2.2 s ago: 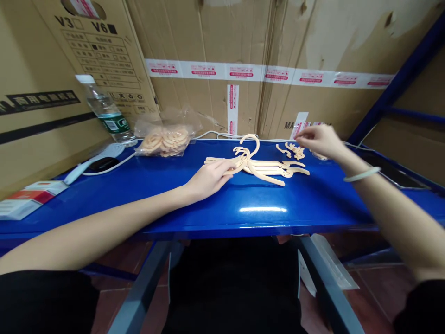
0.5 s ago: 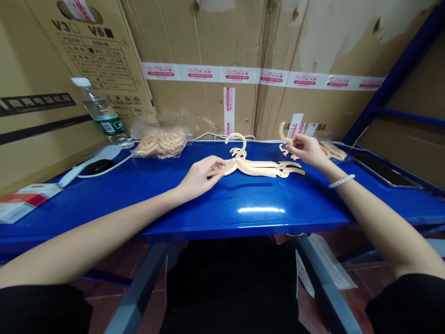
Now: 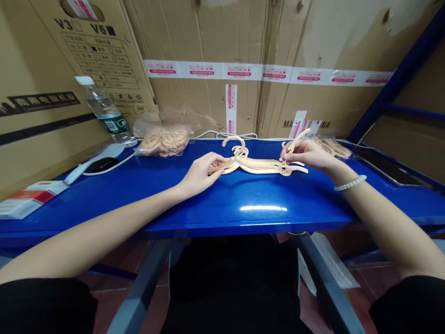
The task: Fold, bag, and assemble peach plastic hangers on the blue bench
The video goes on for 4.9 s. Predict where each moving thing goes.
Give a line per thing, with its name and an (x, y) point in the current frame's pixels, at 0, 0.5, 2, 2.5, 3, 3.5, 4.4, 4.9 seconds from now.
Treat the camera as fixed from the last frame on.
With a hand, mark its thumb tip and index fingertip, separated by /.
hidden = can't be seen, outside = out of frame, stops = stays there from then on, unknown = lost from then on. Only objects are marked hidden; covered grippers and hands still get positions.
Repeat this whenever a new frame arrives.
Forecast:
peach plastic hanger: (238, 161) (239, 162) (232, 158) (229, 151) (239, 171) stops
peach hanger end piece: (293, 143) (288, 145) (288, 141) (294, 138) (295, 173) stops
left hand: (223, 169)/(226, 163) (222, 168)/(225, 164) (224, 166)/(226, 162) (226, 165)/(222, 159) (224, 176)/(223, 176) stops
right hand: (282, 159)/(283, 157) (276, 160)/(279, 161) (269, 157)/(276, 155) (286, 141)/(284, 139) (296, 175)/(295, 172) (291, 173)/(294, 170) (281, 139)/(296, 137) (287, 152)/(287, 147)

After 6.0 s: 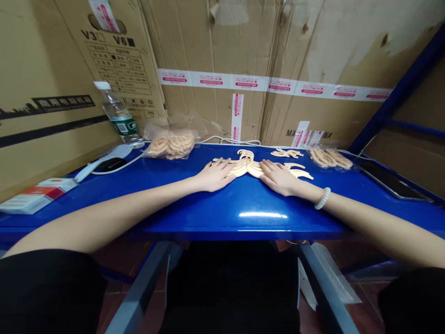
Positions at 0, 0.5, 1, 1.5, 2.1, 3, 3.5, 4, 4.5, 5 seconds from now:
peach hanger end piece: hidden hidden hidden hidden hidden (290, 151) (287, 146) (287, 140) (233, 153) (208, 146)
left hand: (235, 175)/(236, 163) (238, 167)/(239, 159) (235, 169)/(238, 160) (231, 165)/(237, 161) (210, 155)/(215, 149) (211, 154)/(216, 151) (232, 169)/(233, 158) (233, 166)/(235, 159) (249, 165)/(246, 163) (217, 145)/(218, 148)
right hand: (258, 175)/(257, 164) (261, 169)/(262, 160) (261, 171)/(260, 161) (262, 169)/(262, 160) (296, 149)/(291, 143) (298, 161)/(287, 157) (297, 157)/(288, 153) (294, 151)/(289, 145) (258, 179)/(245, 167) (260, 185)/(252, 165)

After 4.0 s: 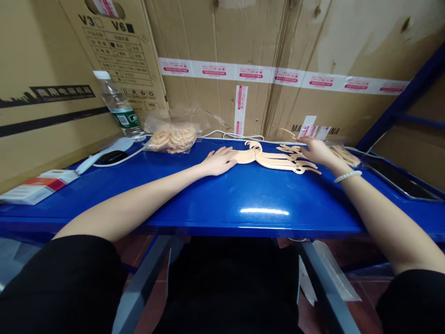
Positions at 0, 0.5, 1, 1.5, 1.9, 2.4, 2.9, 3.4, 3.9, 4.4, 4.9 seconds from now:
peach plastic hanger: (256, 160) (256, 160) (256, 160) (257, 156) (258, 161) (268, 147) (271, 146) (271, 147) (269, 148) (270, 148) (271, 141)
peach hanger end piece: (306, 169) (306, 169) (306, 169) (309, 167) (312, 170) (321, 170) hidden hidden hidden hidden hidden
peach hanger end piece: (293, 135) (235, 148) (211, 139) (211, 138) (212, 140) (215, 138) (215, 140) (216, 141) (213, 141) (214, 140) (211, 145)
left hand: (236, 161)/(238, 154) (253, 160)/(249, 158) (220, 139)/(221, 142) (227, 146)/(224, 146) (229, 149)/(226, 148) stops
right hand: (300, 147)/(294, 141) (262, 175)/(249, 162) (263, 181)/(256, 160) (268, 168)/(264, 159) (270, 167)/(271, 169) (275, 158)/(276, 154) (276, 156)/(277, 154) (275, 156)/(277, 154) (274, 158)/(275, 156) (274, 158)/(275, 155) (275, 153)/(276, 150)

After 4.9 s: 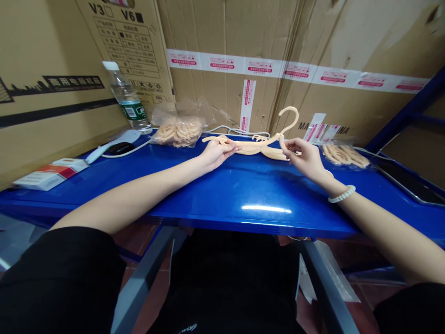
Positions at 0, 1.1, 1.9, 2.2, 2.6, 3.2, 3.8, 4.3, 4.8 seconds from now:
peach plastic hanger: (277, 138) (262, 166) (263, 159) stops
peach hanger end piece: (217, 140) (210, 165) (216, 163) stops
left hand: (235, 146)/(230, 142) (265, 200)/(268, 190) (232, 152)/(235, 152) (234, 153)/(238, 147) (251, 153)/(255, 145) (234, 150)/(240, 144) (226, 157)/(229, 158) (222, 146)/(225, 151) (224, 148)/(226, 154)
right hand: (281, 150)/(282, 148) (274, 172)/(274, 173) (303, 147)/(298, 146) (296, 155)/(292, 156) (288, 157)/(280, 158) (306, 146)/(297, 142) (314, 153)/(306, 146) (310, 156)/(299, 147) (307, 154)/(299, 147)

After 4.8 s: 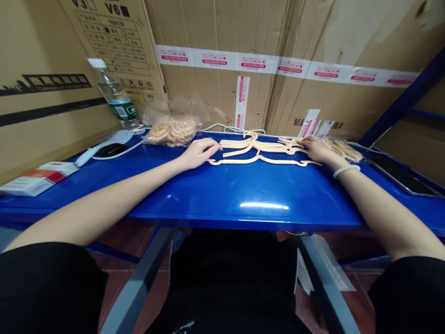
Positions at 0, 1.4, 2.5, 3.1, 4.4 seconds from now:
peach hanger end piece: (296, 141) (298, 134) (226, 148) (209, 137) (206, 131)
left hand: (219, 146)/(222, 152) (220, 143)/(222, 148) (240, 153)/(233, 158) (215, 129)/(212, 141) (220, 145)/(212, 141)
right hand: (303, 150)/(295, 143) (311, 143)/(302, 138) (258, 165)/(247, 159) (278, 152)/(278, 153) (279, 151)/(283, 147)

